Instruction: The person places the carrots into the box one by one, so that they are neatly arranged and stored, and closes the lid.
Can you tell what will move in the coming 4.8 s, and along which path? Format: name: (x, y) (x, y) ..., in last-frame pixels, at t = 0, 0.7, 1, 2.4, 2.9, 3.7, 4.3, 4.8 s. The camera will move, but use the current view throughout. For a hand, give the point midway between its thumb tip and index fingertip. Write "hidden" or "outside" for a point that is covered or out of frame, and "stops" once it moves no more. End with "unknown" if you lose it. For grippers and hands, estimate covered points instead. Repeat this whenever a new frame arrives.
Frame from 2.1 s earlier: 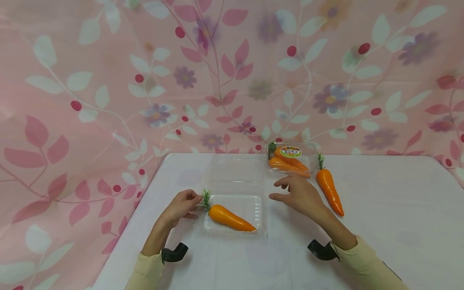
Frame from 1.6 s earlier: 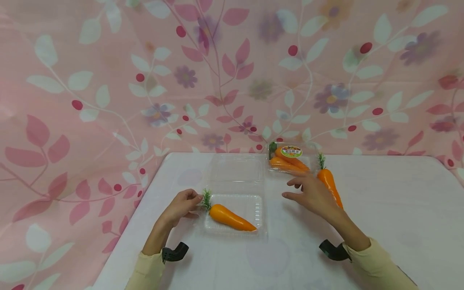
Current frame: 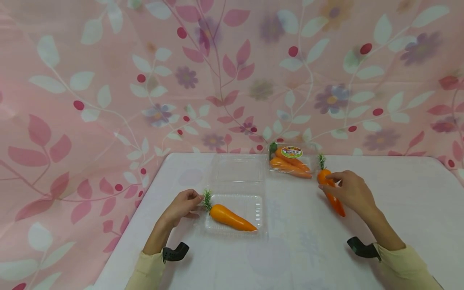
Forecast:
orange toy carrot: (331, 191) (330, 191) (330, 190) (343, 185) (345, 180) (320, 182) (299, 183) (284, 184)
right hand: (324, 186) (329, 182) (328, 186) (342, 180) (341, 173) (314, 177) (294, 179) (276, 181)

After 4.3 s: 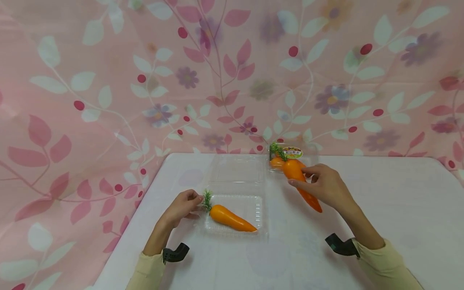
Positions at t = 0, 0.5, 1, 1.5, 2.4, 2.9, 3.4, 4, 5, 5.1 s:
orange toy carrot: (302, 183) (284, 184) (268, 186) (257, 189) (241, 193) (238, 200) (238, 204) (238, 206) stops
right hand: (295, 179) (276, 181) (260, 183) (248, 186) (233, 191) (230, 200) (231, 206) (233, 206) (250, 182) (253, 180)

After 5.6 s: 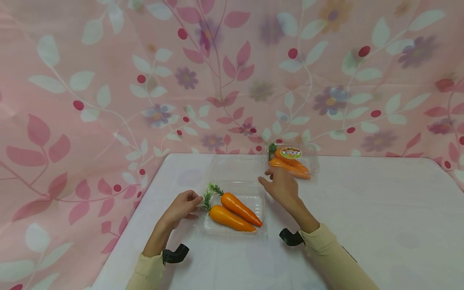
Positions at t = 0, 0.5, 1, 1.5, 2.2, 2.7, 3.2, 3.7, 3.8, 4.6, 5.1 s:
clear plastic clamshell box: (235, 199) (235, 199) (235, 199) (235, 198) (235, 198) (234, 197) (234, 198) (232, 205) (232, 205) (232, 208) (232, 209)
right hand: (261, 178) (261, 182) (260, 182) (259, 181) (260, 179) (262, 180) (262, 181) (260, 187) (261, 188) (262, 197) (266, 213)

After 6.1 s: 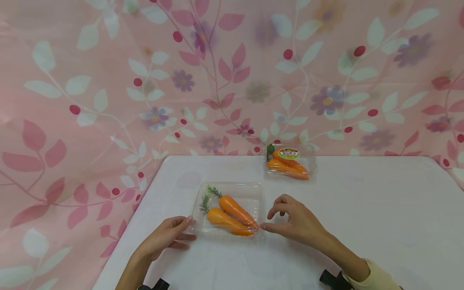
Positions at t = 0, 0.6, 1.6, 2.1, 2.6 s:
left hand: (191, 222) (192, 229) (194, 234) (198, 236) unknown
right hand: (264, 227) (263, 233) (261, 241) (269, 241) unknown

